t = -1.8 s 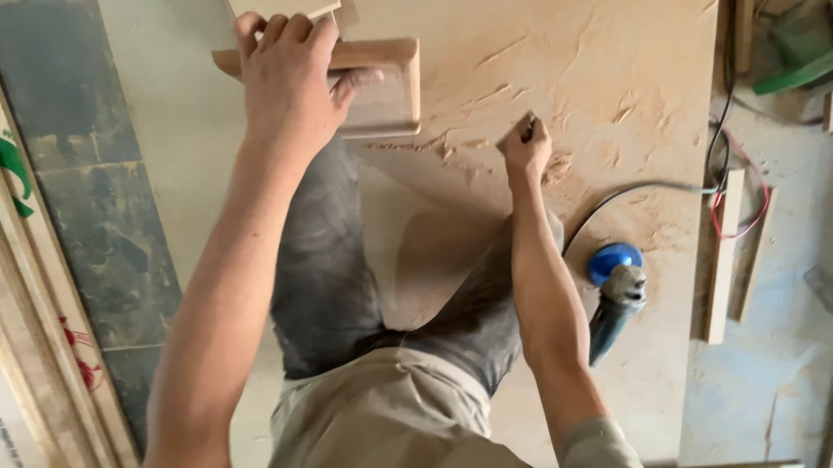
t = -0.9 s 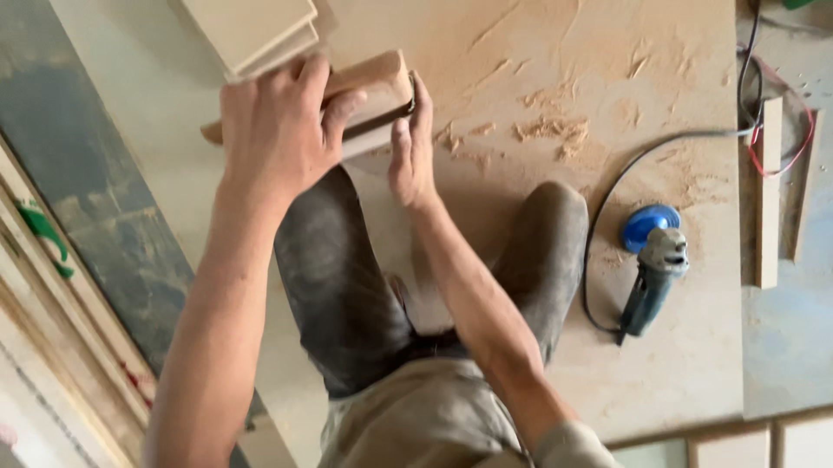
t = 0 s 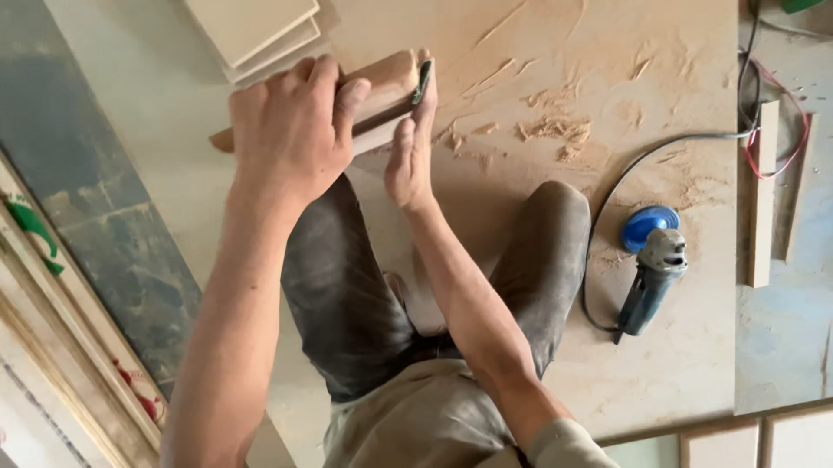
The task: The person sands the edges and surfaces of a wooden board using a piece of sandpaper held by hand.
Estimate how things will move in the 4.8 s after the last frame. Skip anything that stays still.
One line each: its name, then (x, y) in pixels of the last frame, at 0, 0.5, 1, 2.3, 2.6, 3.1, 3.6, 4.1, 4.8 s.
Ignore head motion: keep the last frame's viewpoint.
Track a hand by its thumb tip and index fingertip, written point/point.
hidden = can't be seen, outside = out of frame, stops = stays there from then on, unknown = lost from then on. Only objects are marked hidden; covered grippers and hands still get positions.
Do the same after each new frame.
folded piece of sandpaper: (422, 83) (389, 59) (406, 87) (408, 44) (415, 47) (416, 77) (418, 72) (500, 66) (416, 96)
left hand: (361, 79)/(328, 86) (351, 64)/(324, 80) (348, 64)/(329, 85) (348, 59)/(330, 66) (346, 65)/(327, 93) (351, 66)/(327, 90) (354, 70)/(335, 88) (347, 67)/(331, 81) (357, 71)/(337, 86)
right hand: (408, 126)/(428, 57) (382, 120)/(420, 64) (385, 112)/(425, 53) (391, 115)/(418, 58) (408, 110)/(418, 59) (414, 100)/(417, 45) (410, 76)/(414, 47) (489, 64)/(482, 38) (408, 96)/(426, 52)

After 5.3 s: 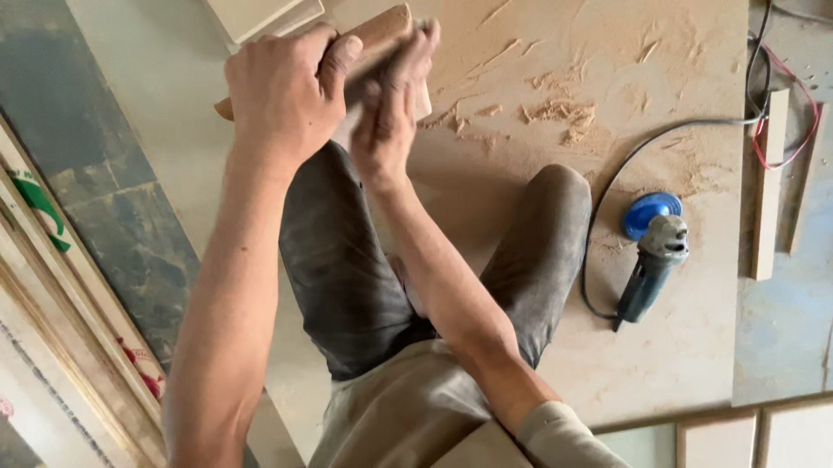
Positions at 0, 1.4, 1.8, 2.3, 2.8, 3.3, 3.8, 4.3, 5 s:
folded piece of sandpaper: (406, 55) (386, 26) (409, 14) (400, 22) (406, 61) (404, 82) (391, 44) (408, 47) (403, 54)
left hand: (355, 39)/(329, 68) (339, 46)/(319, 67) (348, 32)/(322, 60) (344, 37)/(325, 64) (346, 40)/(326, 64) (340, 40)/(317, 65) (336, 52)/(318, 74) (343, 47)/(319, 71) (334, 50)/(314, 86)
right hand: (381, 102)/(420, 67) (395, 80)/(404, 36) (374, 93)/(407, 55) (367, 95)/(406, 52) (384, 85)/(416, 41) (396, 70)/(407, 31) (379, 101)/(403, 51) (385, 102)/(425, 50) (378, 128)/(415, 77)

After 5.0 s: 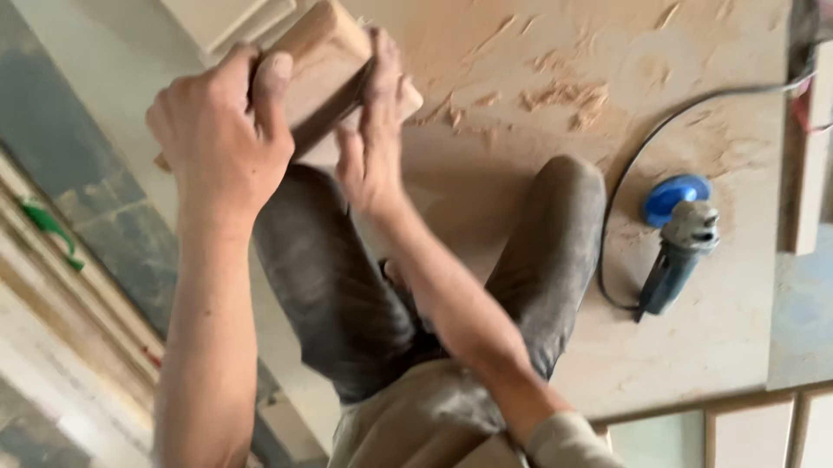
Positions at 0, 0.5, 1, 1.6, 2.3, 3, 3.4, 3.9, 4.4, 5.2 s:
wooden board with rounded edges: (310, 97) (312, 104) (315, 117) (314, 113) (324, 106) (296, 124) (332, 113) (301, 98) (299, 103) (315, 134)
folded piece of sandpaper: (368, 58) (397, 95) hidden hidden hidden (422, 108) (435, 47) (222, 61) (212, 63) (190, 122)
left hand: (277, 72)/(264, 110) (278, 69)/(268, 104) (290, 74)/(277, 111) (281, 69)/(270, 105) (293, 70)/(279, 101) (325, 118)/(275, 88) (300, 146)/(283, 114) (282, 132)/(265, 109) (242, 122)/(250, 90) (299, 144)/(214, 80)
right hand: (350, 141)/(384, 83) (398, 107)/(404, 49) (375, 110)/(407, 62) (389, 89)/(377, 54) (385, 119)/(402, 51) (425, 107)/(419, 87) (467, 103)/(436, 52) (314, 115)/(212, 74) (275, 125)/(189, 71) (275, 176)/(193, 134)

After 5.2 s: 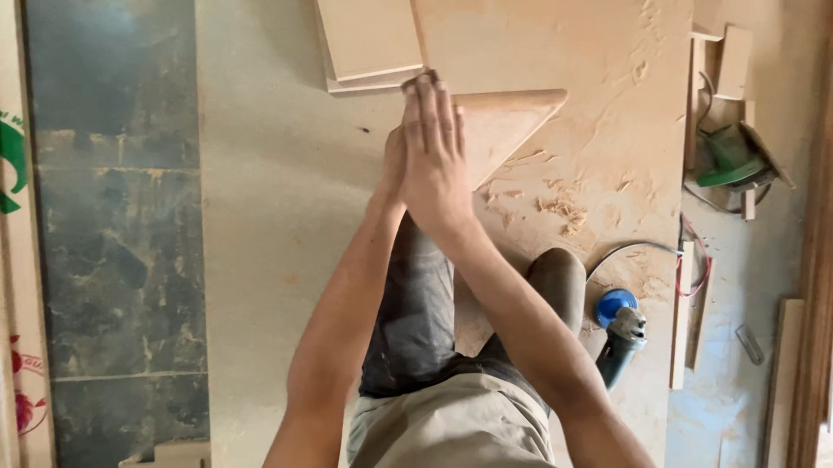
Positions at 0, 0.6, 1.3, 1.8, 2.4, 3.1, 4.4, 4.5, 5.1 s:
wooden board with rounded edges: (479, 133) (484, 129) (466, 129) (478, 130) (493, 124) (452, 110) (463, 117) (452, 106) (449, 106)
folded piece of sandpaper: (420, 85) (538, 69) (529, 72) (410, 76) (427, 86) (501, 53) (428, 66) (525, 47) (540, 30)
left hand: (457, 137)/(427, 71) (451, 131)/(420, 64) (432, 132)/(406, 76) (438, 133)/(417, 61) (443, 117)/(430, 65) (428, 120)/(398, 58) (411, 107)/(398, 76) (417, 121)/(397, 71) (415, 120)/(396, 72)
right hand: (442, 149)/(429, 91) (527, 133)/(536, 62) (483, 116)/(533, 63) (421, 148)/(432, 90) (440, 144)/(448, 91) (463, 109)/(489, 60) (422, 123)/(453, 72) (450, 100)/(494, 55) (466, 91)/(515, 48)

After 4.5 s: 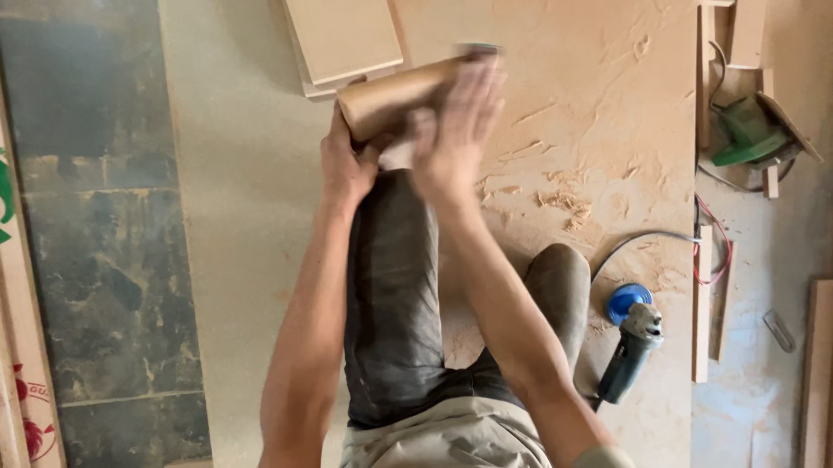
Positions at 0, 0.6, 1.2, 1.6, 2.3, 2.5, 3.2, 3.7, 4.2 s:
wooden board with rounded edges: (416, 120) (412, 121) (418, 122) (418, 125) (425, 133) (427, 127) (436, 130) (436, 130) (425, 129)
folded piece of sandpaper: (479, 56) (493, 38) (442, 50) (467, 50) (504, 59) (535, 59) (383, 88) (423, 75) (430, 68)
left hand: (382, 137)/(355, 88) (378, 136)/(353, 89) (389, 134)/(359, 84) (394, 138)/(365, 85) (390, 142)/(367, 90) (390, 140)/(366, 91) (389, 142)/(363, 95) (399, 146)/(370, 110) (383, 142)/(361, 100)
right hand: (407, 115)/(447, 67) (424, 105)/(468, 58) (462, 101)/(425, 57) (468, 103)/(449, 43) (525, 112)/(504, 65) (545, 111)/(535, 52) (424, 148)/(381, 103) (428, 130)/(415, 76) (397, 131)/(428, 84)

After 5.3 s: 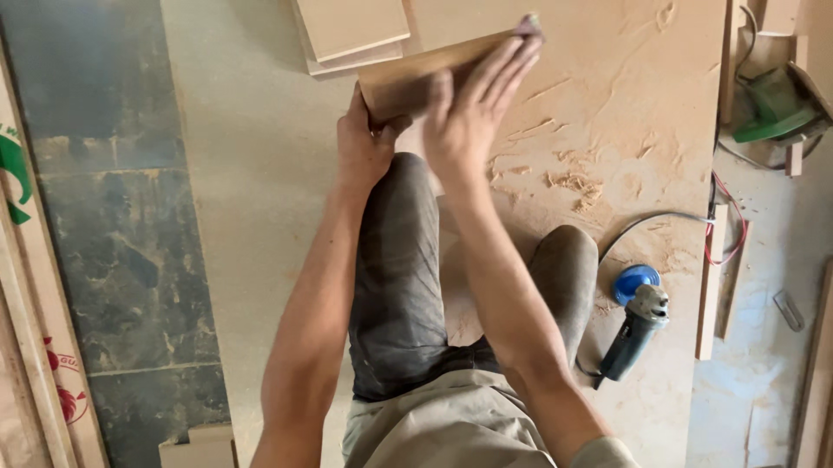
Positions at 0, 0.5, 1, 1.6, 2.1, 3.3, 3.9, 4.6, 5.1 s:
wooden board with rounded edges: (436, 97) (443, 102) (437, 97) (439, 98) (437, 98) (439, 109) (437, 107) (446, 112) (471, 105)
folded piece of sandpaper: (527, 29) (426, 44) (490, 24) (493, 21) (539, 9) (516, 16) (519, 18) (572, 132) (377, 65)
left hand: (404, 112)/(375, 72) (364, 85)/(378, 73) (400, 103)/(368, 67) (406, 105)/(373, 69) (403, 105)/(374, 64) (405, 109)/(375, 66) (400, 115)/(370, 68) (412, 117)/(393, 78) (405, 126)/(393, 80)
right hand: (448, 69)/(520, 40) (375, 103)/(438, 51) (402, 77)/(479, 43) (407, 71)/(486, 35) (442, 42)/(533, 7) (480, 75)/(518, 8) (532, 86)/(507, 26) (582, 136)/(578, 121) (411, 125)/(367, 69)

